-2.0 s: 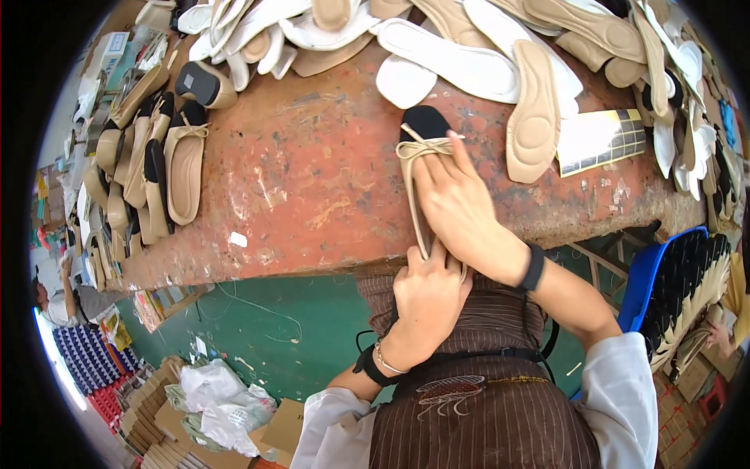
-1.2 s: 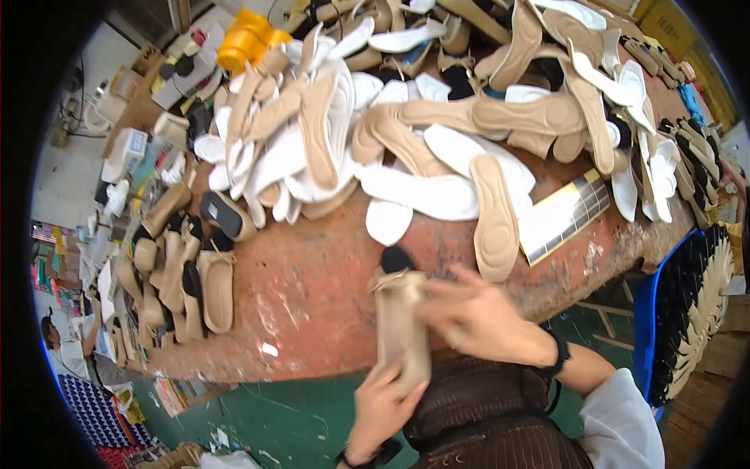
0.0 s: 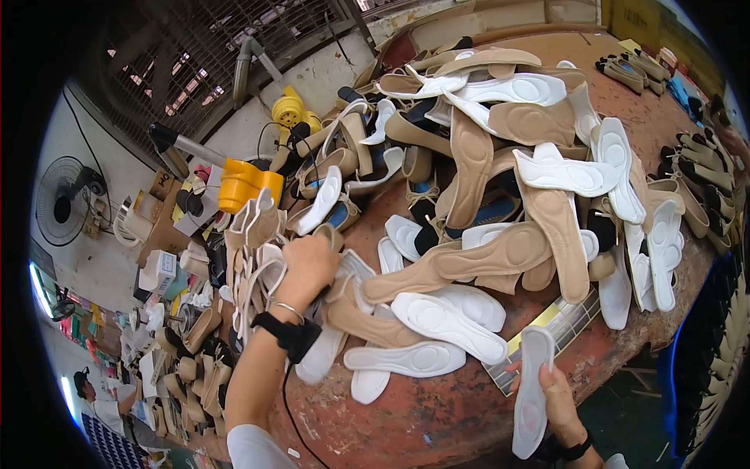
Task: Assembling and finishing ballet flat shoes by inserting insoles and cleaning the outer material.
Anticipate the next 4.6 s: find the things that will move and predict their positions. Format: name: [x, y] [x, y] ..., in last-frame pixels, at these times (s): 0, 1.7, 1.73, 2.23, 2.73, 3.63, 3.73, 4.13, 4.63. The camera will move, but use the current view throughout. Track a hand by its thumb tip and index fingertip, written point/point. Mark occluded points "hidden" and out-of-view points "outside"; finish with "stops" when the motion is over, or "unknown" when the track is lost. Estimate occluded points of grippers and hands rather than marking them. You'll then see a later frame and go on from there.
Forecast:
beige ballet flat with black toe: [327, 240] [401, 444] [401, 444] [411, 445] [405, 438] [424, 423] [426, 425] [423, 419] [408, 429]
beige and white insole: [533, 389] [416, 442] [416, 442] [426, 440] [406, 436] [424, 431] [427, 431] [417, 433] [406, 434]
left hand: [343, 253]/[327, 245] outside/[326, 466] outside/[325, 466] outside/[381, 454] outside/[406, 456] [445, 468]/[436, 458] outside/[438, 460] outside/[436, 462] outside/[405, 460]
right hand: [549, 362]/[516, 367] outside/[380, 463] outside/[380, 462] outside/[385, 467] [422, 407]/[405, 389] [424, 439]/[419, 410] [429, 465]/[424, 437] [419, 417]/[417, 395] [567, 298]/[558, 277]

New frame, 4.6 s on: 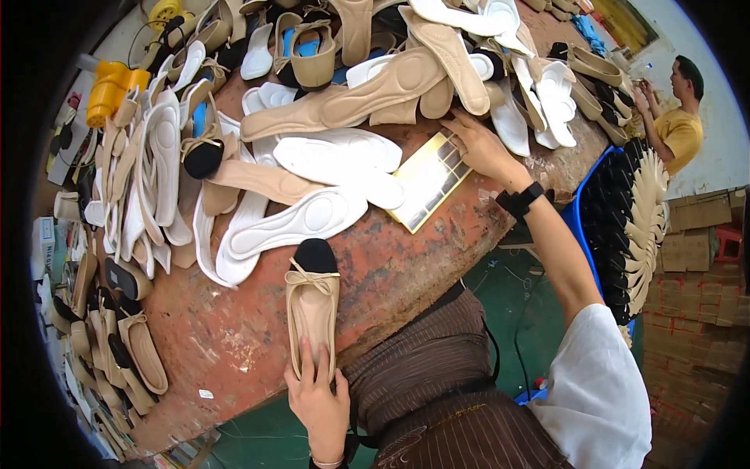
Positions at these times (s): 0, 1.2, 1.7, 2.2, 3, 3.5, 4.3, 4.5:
beige ballet flat with black toe: [313, 311] [305, 309] [308, 342] [323, 344] hidden hidden hidden hidden
beige ballet flat with black toe: [314, 53] [314, 53] [314, 53] [314, 53] [314, 53] [302, 54] [312, 333] [311, 333]
beige and white insole: [295, 223] [295, 223] [295, 223] [295, 223] [295, 244] [399, 244] [336, 320] [327, 330]
yellow sheet of silver stickers: [430, 178] [420, 196] [444, 190] stops
left hand: [336, 374]/[323, 353] [323, 350]/[312, 350] [285, 393]/[318, 336] [314, 392]/[328, 357] [177, 230]/[169, 197] [333, 86]/[305, 76] [338, 365]/[251, 362] [340, 371]/[245, 377]
right hand: [457, 139]/[445, 119] [458, 173]/[463, 163] [383, 353]/[379, 336] [350, 367]/[351, 354] [312, 246]/[305, 213] [390, 245]/[377, 218] [325, 363]/[302, 358] [320, 370]/[300, 365]

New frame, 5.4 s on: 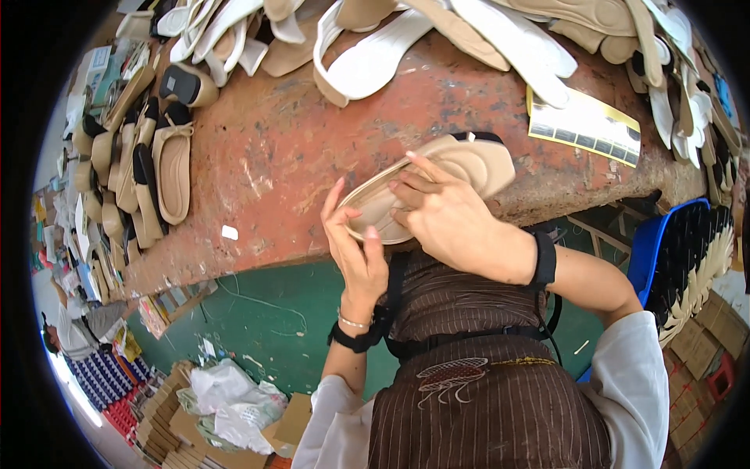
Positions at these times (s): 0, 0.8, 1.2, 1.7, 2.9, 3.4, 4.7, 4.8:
beige ballet flat with black toe: [416, 190] [443, 163] [444, 160] [445, 154] [381, 152] [381, 152] [159, 195] [126, 197]
beige and white insole: [434, 188] [440, 174] [440, 176] hidden [378, 164] [378, 164] hidden hidden
yellow sheet of silver stickers: [584, 125] [584, 125] [584, 125] [584, 125] [546, 162] [551, 154] [540, 145] [540, 145]
left hand: [379, 225]/[361, 210] [462, 250]/[450, 225] [459, 248]/[450, 231] [462, 249]/[452, 226] [506, 151]/[507, 141] [506, 149]/[497, 130] [190, 268]/[172, 251] [150, 249]/[142, 235]
right hand: [418, 224]/[402, 209] [450, 182]/[440, 150] [458, 221]/[457, 168] [434, 156]/[433, 137] [524, 156]/[527, 133] [518, 155]/[519, 146] [506, 108]/[526, 85] [515, 94]/[532, 78]

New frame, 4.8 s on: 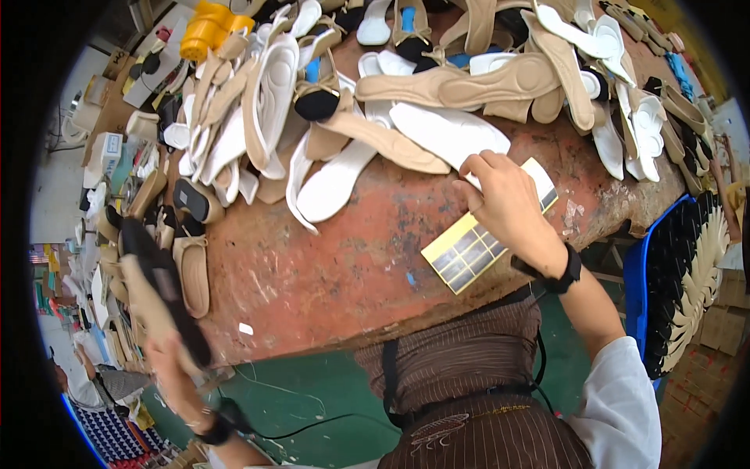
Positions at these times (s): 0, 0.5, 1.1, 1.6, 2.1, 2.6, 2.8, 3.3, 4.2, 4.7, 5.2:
beige ballet flat with black toe: [162, 293] [121, 253] hidden hidden hidden hidden hidden hidden hidden hidden hidden
beige ballet flat with black toe: hidden hidden hidden hidden hidden hidden [312, 9] outside [359, 282] [338, 282] [342, 288]
beige ballet flat with black toe: hidden [471, 54] [471, 54] [467, 58] [407, 67] stops
beige ballet flat with black toe: [409, 26] [409, 26] [397, 26] [382, 39] stops
beige and white insole: [443, 138] [463, 125] [572, 254] [544, 245] [514, 249] [522, 229] [517, 222] [528, 238] [388, 271] [371, 285] [373, 279]
left hand: [181, 335]/[172, 322] [343, 124]/[340, 85] [394, 72]/[398, 38] [430, 86]/[434, 61] [318, 58]/[314, 54] [339, 50]/[327, 39] [346, 20]/[327, 2] [342, 9]/[325, 25] [368, 322]/[280, 309] [370, 327]/[272, 320] [334, 321]/[327, 305]
right hand: [452, 196]/[464, 177] [512, 150]/[490, 101] [577, 245]/[558, 243] [547, 235]/[532, 232] [519, 236]/[504, 230] [527, 224]/[515, 225] [518, 227]/[513, 230] [530, 230]/[520, 222] [371, 313]/[350, 303] [366, 324]/[345, 312] [361, 325]/[344, 319]

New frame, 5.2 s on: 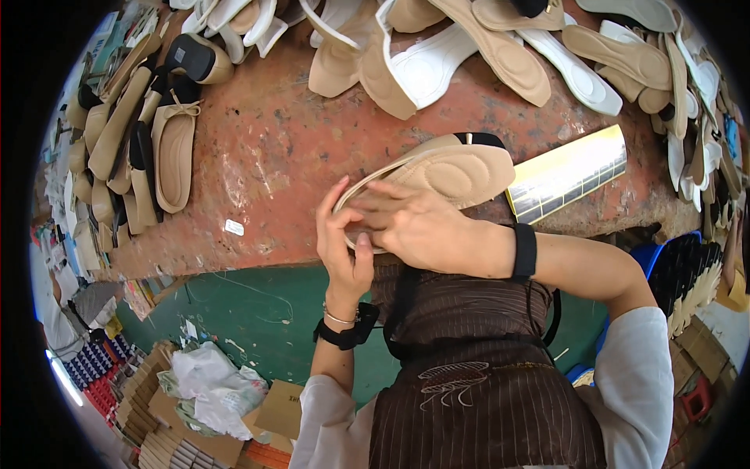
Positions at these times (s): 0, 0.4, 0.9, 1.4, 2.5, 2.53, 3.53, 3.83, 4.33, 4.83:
beige ballet flat with black toe: [416, 193] [444, 179] [445, 164] [444, 165] [394, 169] stops
beige and white insole: [434, 188] [446, 170] [441, 178] [434, 176] hidden hidden [382, 183] stops
yellow sheet of silver stickers: [566, 174] [566, 174] [566, 174] [566, 174] [564, 168] [571, 168] [605, 247] [596, 246] [597, 247] [586, 254]
left hand: [364, 232]/[356, 208] [441, 253]/[424, 214] [461, 253]/[450, 222] [461, 256]/[448, 224] [519, 198]/[544, 140] [537, 191]/[565, 134] [596, 217]/[595, 205] [597, 221]/[595, 213] [587, 227]/[582, 221] [547, 232]/[537, 232]
right hand: [394, 242]/[371, 230] [462, 138]/[465, 109] [444, 182]/[436, 151] [451, 201]/[447, 154] [590, 150]/[600, 143] [589, 152]/[597, 146] [642, 232]/[649, 222] [633, 228]/[636, 223] [636, 226]/[638, 219] [635, 220]/[633, 214]

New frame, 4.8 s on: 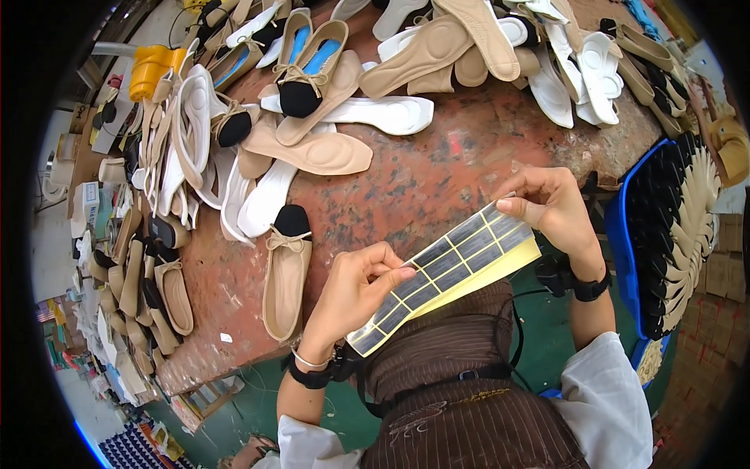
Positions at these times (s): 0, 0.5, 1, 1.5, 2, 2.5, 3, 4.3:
beige ballet flat with black toe: [286, 273] [286, 273] [286, 273] [286, 273] [286, 273] [298, 263] [319, 308] hidden
beige ballet flat with black toe: [314, 66] [314, 66] [314, 66] [314, 66] [314, 66] [314, 66] [314, 66] [276, 172]
beige and white insole: [285, 284] [285, 284] [285, 284] [285, 284] [285, 284] [296, 273] hidden hidden
beige and white insole: [373, 114] [373, 114] [373, 114] [373, 114] [373, 114] [373, 114] [373, 114] [395, 98]
yellow sheet of silver stickers: [445, 273] [448, 246] [430, 255] [427, 252] [424, 221] [408, 227] [428, 219] [428, 219]
left hand: [406, 271]/[397, 275] [372, 263]/[361, 266] [446, 210]/[446, 209] [449, 198]/[448, 196] [444, 177]/[438, 169] [314, 312]/[295, 284] [304, 363]/[332, 317] [334, 239]/[293, 200]
right hand: [499, 206]/[495, 201] [500, 191]/[496, 189] [479, 199]/[475, 185] [494, 198]/[475, 186] [524, 175]/[527, 170] [451, 213]/[450, 204] [332, 335]/[315, 319] [418, 104]/[418, 97]

